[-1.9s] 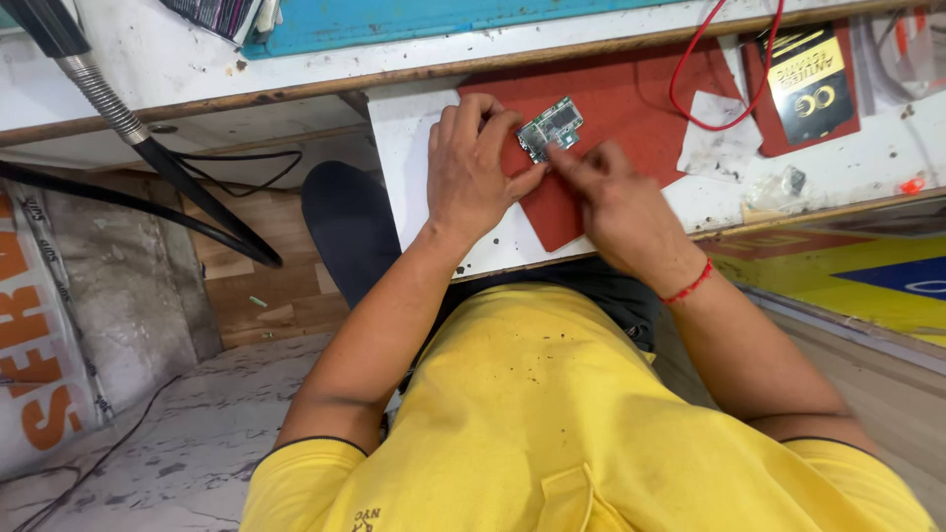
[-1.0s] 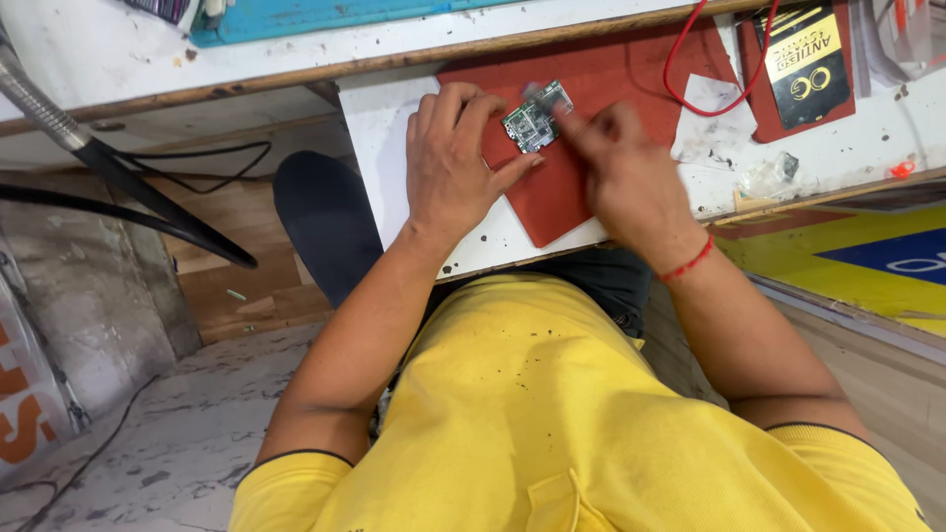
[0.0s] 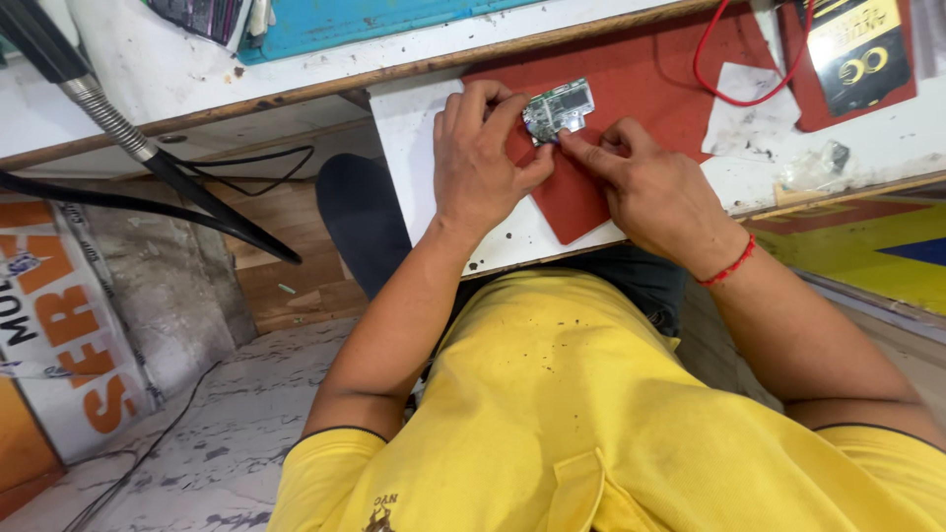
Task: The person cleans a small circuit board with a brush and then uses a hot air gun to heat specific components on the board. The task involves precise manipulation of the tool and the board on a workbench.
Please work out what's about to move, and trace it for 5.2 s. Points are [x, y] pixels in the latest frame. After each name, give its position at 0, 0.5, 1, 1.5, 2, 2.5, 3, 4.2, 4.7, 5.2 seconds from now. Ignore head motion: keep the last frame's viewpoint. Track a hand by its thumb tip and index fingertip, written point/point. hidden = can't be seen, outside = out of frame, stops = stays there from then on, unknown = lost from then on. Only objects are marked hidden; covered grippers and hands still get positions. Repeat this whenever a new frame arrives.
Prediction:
small green circuit board: [559, 109] [563, 108] [561, 111] [559, 111] [546, 115] [527, 113] [527, 113] [539, 112] [531, 113] [524, 114]
purple and teal toothbrush: [588, 154] [588, 146] [593, 153] [592, 130] [610, 116] [635, 32] stops
black hot air gun with hose: [41, 37] [41, 37] [41, 37] [41, 37] [41, 37] outside [70, 85] [413, 239] [402, 232] [392, 226]
left hand: [545, 152]/[528, 103] [553, 152]/[527, 112] [553, 152]/[526, 113] [551, 155]/[523, 115] [549, 158]/[516, 108] [68, 33]/outside [213, 76]/[166, 22] [441, 190]/[445, 158] unknown
right hand: [610, 174]/[562, 137] [612, 167]/[564, 131] [616, 185]/[575, 138] [613, 158]/[575, 113] [634, 154]/[597, 102] [619, 145]/[635, 104] [584, 142]/[613, 88] [558, 127]/[551, 89] unknown

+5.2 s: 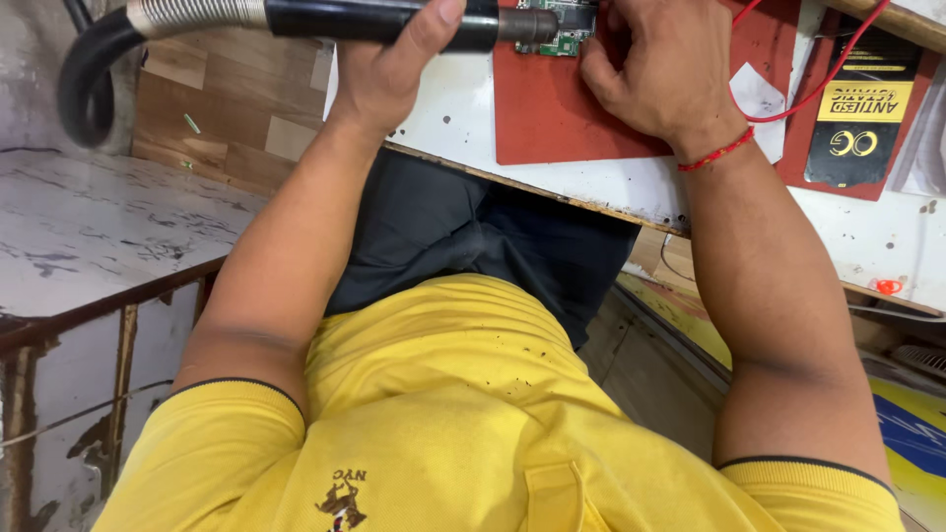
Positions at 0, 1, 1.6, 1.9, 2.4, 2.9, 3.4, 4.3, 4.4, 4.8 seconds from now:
black hot air gun with hose: [377, 18] [378, 38] [372, 21] [372, 30] [391, 20] [381, 18] [385, 32] [388, 21] [399, 40] [386, 26]
left hand: [442, 6]/[442, 24] [463, 24]/outside [447, 19]/outside [449, 22]/outside [474, 41]/outside [473, 39]/outside [478, 59]/outside [479, 46]/outside stops
right hand: [604, 39]/[611, 19] [600, 42]/outside [604, 53]/[612, 11] [603, 51]/[612, 9] [601, 52]/[606, 7] [596, 44]/outside [601, 40]/[605, 6] [603, 44]/[610, 1] [602, 44]/outside [597, 48]/[606, 6]

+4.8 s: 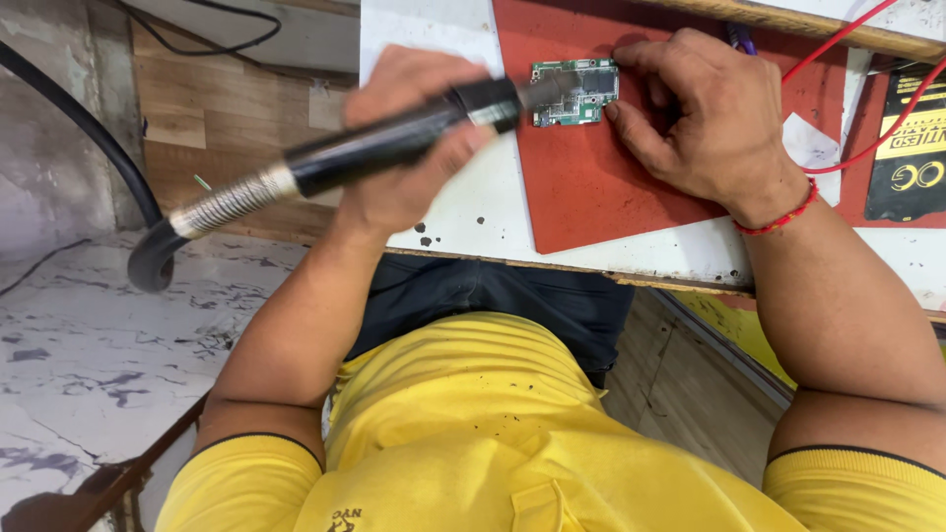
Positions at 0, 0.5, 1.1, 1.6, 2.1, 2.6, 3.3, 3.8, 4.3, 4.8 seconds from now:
small green circuit board: [575, 92] [568, 96] [566, 83] [571, 80] [570, 110] [569, 86] [564, 80] stops
black hot air gun with hose: [399, 139] [412, 136] [378, 138] [391, 137] [397, 171] [410, 160] [398, 154] [405, 156] [404, 156] [402, 144]
left hand: [497, 142]/[484, 81] [498, 119]/[488, 73] [469, 120]/[460, 74] [478, 131]/[466, 75] [485, 148]/[470, 98] [493, 141]/[478, 91] [485, 136]/[468, 88] [481, 132]/[464, 84] [487, 131]/[463, 78] [488, 128]/[466, 75]
right hand: [619, 106]/[625, 66] [610, 100]/[611, 55] [609, 97]/[611, 50] [620, 86]/[617, 46] [612, 112]/[607, 59] [611, 95]/[605, 45] [607, 90]/[602, 43] stops

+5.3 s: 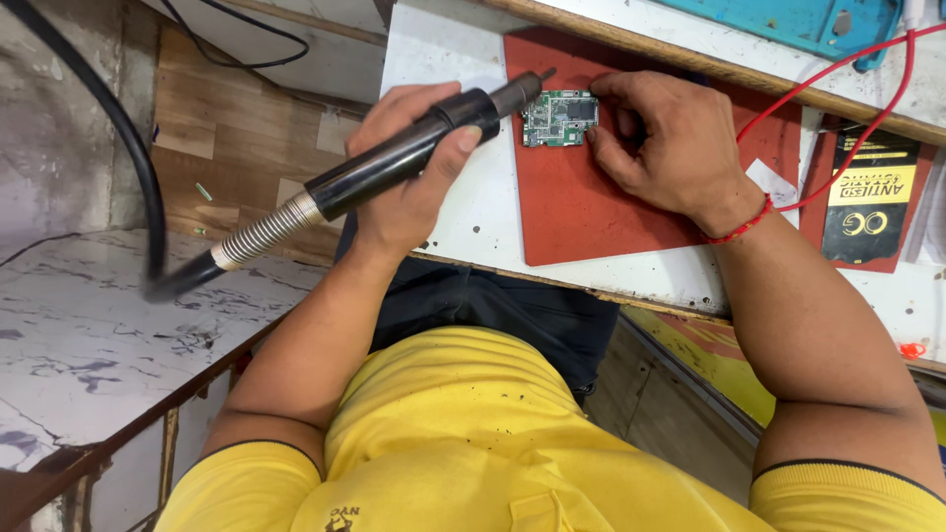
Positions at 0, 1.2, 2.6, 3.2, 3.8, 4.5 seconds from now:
black hot air gun with hose: [399, 155] [401, 159] [401, 157] [418, 178] [412, 159] [411, 159]
left hand: [483, 149]/[465, 101] [482, 153]/[466, 109] [485, 151]/[468, 108] [496, 171]/[478, 123] [496, 159]/[483, 113] [494, 157]/[479, 111]

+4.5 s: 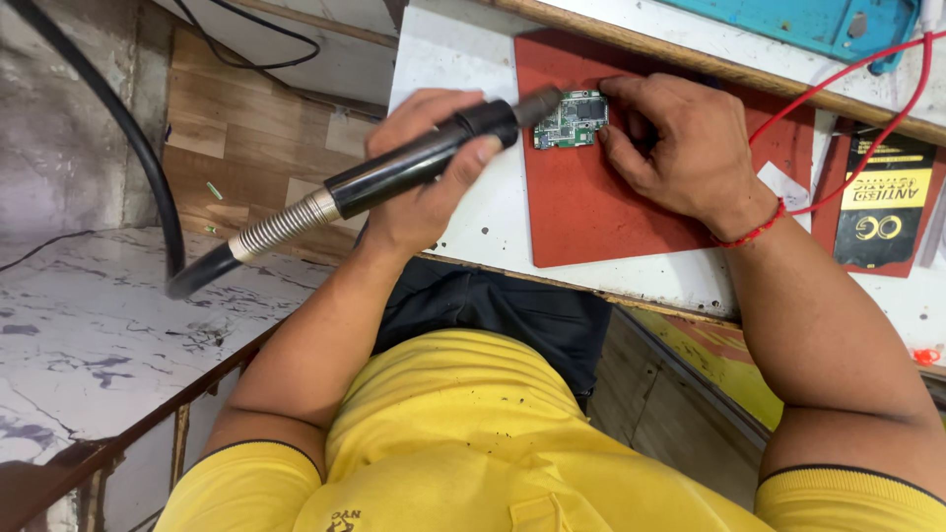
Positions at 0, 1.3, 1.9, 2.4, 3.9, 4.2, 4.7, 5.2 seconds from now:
small green circuit board: [571, 120] [566, 116] [565, 119] [565, 118] [562, 108] [565, 110] [567, 100] [566, 98]
black hot air gun with hose: [418, 160] [412, 164] [422, 183] [426, 185] [423, 172] [415, 152] [422, 160] [429, 166]

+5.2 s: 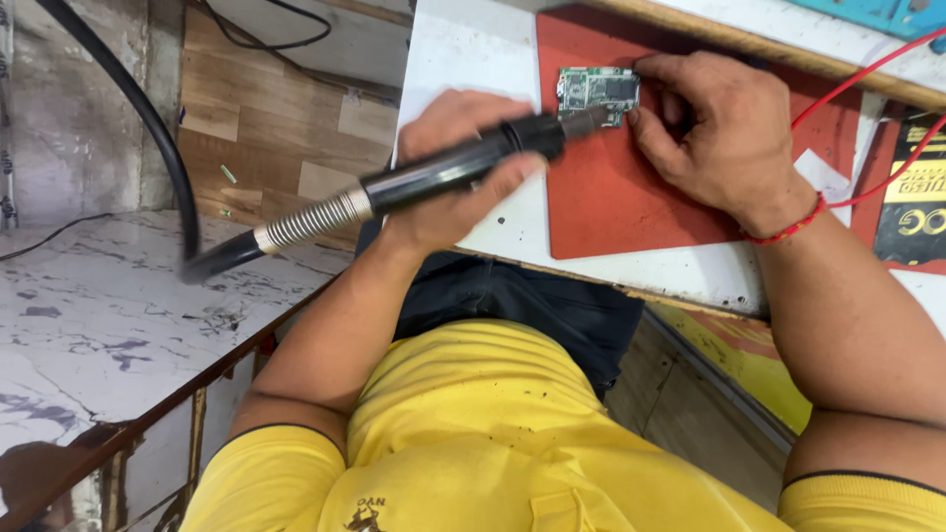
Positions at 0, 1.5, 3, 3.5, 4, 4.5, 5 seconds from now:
small green circuit board: [599, 95] [597, 103] [602, 121] [611, 116] [602, 118] [606, 107] [608, 108]
black hot air gun with hose: [460, 164] [450, 160] [539, 37] [486, 101] [435, 182] [460, 176] [472, 185]
left hand: [535, 167]/[518, 111] [529, 149]/[507, 96] [607, 36]/[591, 55] [580, 82]/[586, 67] [493, 156]/[497, 126] [528, 160]/[516, 127] [541, 159]/[526, 124]

